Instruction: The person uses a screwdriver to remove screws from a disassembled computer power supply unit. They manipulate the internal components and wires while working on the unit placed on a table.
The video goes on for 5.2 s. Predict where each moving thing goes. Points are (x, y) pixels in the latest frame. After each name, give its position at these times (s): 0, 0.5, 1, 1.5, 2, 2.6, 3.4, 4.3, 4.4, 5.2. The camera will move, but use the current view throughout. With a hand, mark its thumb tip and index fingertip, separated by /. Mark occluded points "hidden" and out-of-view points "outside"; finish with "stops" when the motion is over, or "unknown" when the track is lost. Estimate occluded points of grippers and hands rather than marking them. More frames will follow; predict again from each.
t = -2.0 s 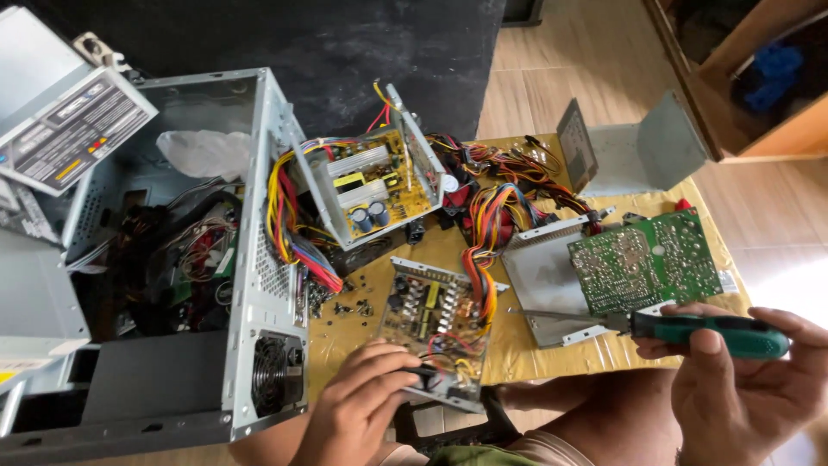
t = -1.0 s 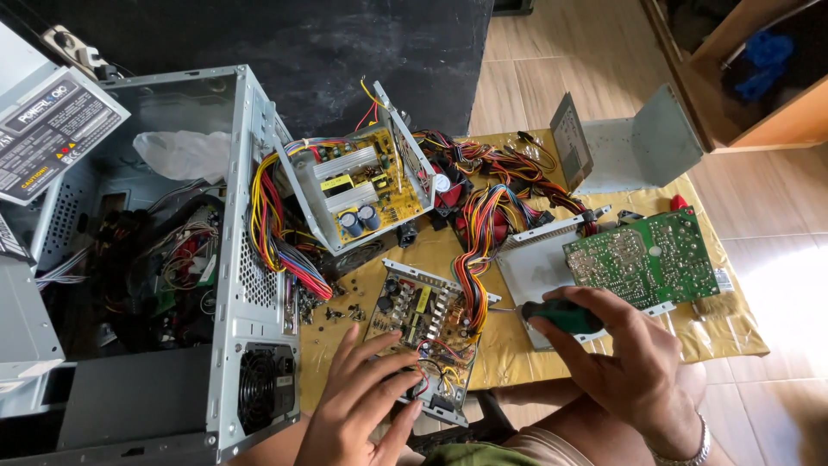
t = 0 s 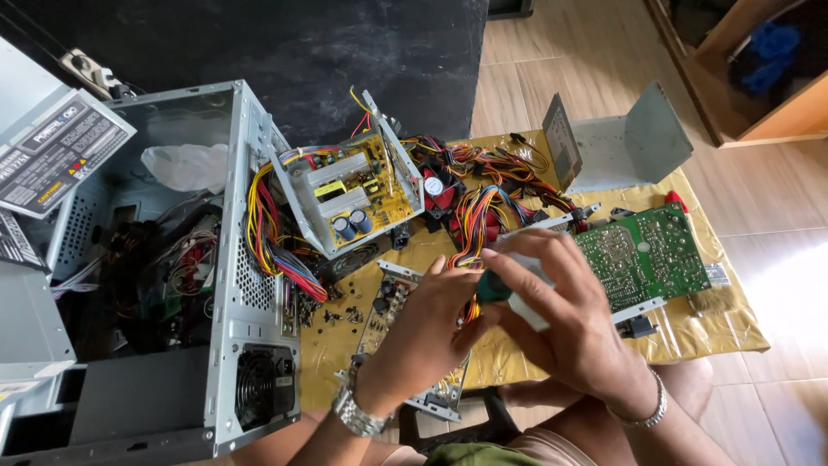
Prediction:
left hand: (498, 314)/(504, 290) (498, 303)/(501, 285) (499, 301)/(498, 294) (492, 306)/(502, 290) (491, 310)/(503, 302) (496, 305)/(510, 283) (485, 459)/(481, 290) (485, 458)/(478, 285) (486, 458)/(474, 298) (487, 457)/(483, 287)
right hand: (489, 307)/(488, 256) (482, 306)/(483, 254) (487, 305)/(489, 262) (484, 301)/(507, 271) (489, 305)/(489, 258) (478, 299)/(486, 265) (492, 374)/(525, 320) (483, 320)/(531, 327) (504, 310)/(543, 335) (482, 341)/(490, 298)

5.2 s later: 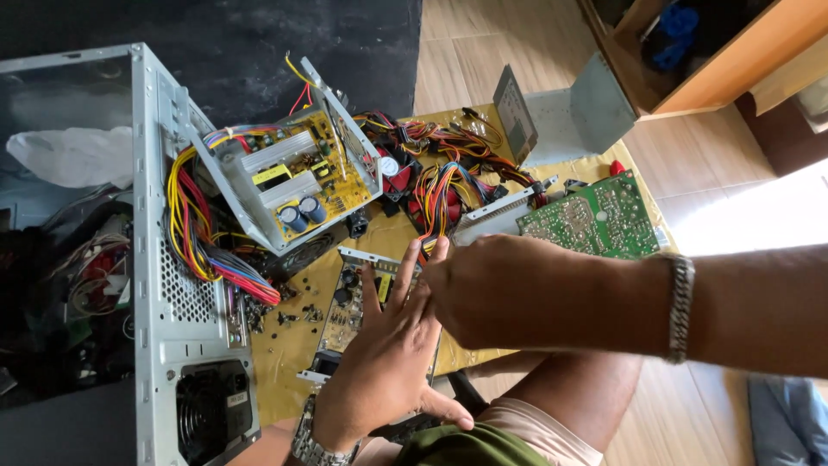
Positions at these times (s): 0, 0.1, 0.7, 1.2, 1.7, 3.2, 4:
left hand: (475, 443)/(459, 270) (476, 442)/(453, 279) (476, 444)/(457, 268) (475, 443)/(443, 299) (475, 444)/(443, 301) (477, 443)/(453, 264) (480, 442)/(447, 274)
right hand: (462, 327)/(467, 281) (468, 357)/(510, 299) (477, 291)/(520, 304) (465, 295)/(510, 299) (477, 285)/(514, 299) (496, 286)/(503, 297) (492, 276)/(506, 294)

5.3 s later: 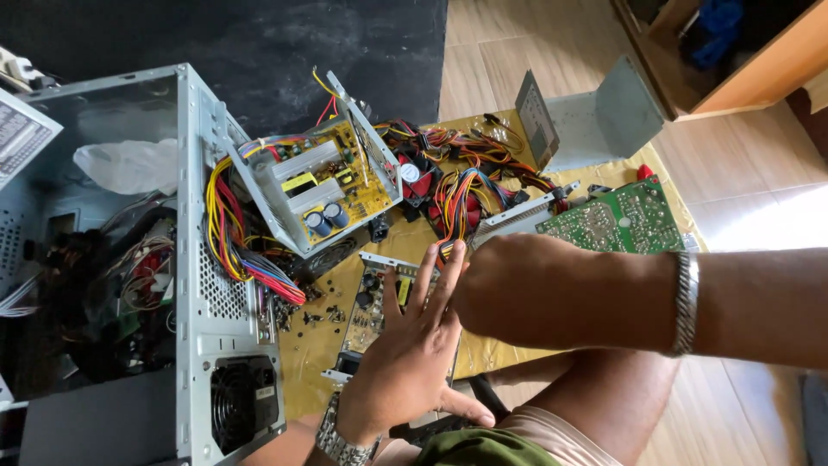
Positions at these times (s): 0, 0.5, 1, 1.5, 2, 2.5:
green-handled screwdriver: hidden hidden hidden (725, 238) (685, 257) (689, 242)
left hand: (496, 432)/(455, 327) (495, 439)/(473, 272) (501, 437)/(478, 275) (510, 426)/(482, 267) (478, 335)/(473, 260) (518, 320)/(468, 238)
right hand: (490, 312)/(522, 313) (495, 289)/(482, 292) (466, 300)/(502, 317) (728, 264)/(739, 242) (683, 280)/(703, 252) (685, 279)/(682, 266)

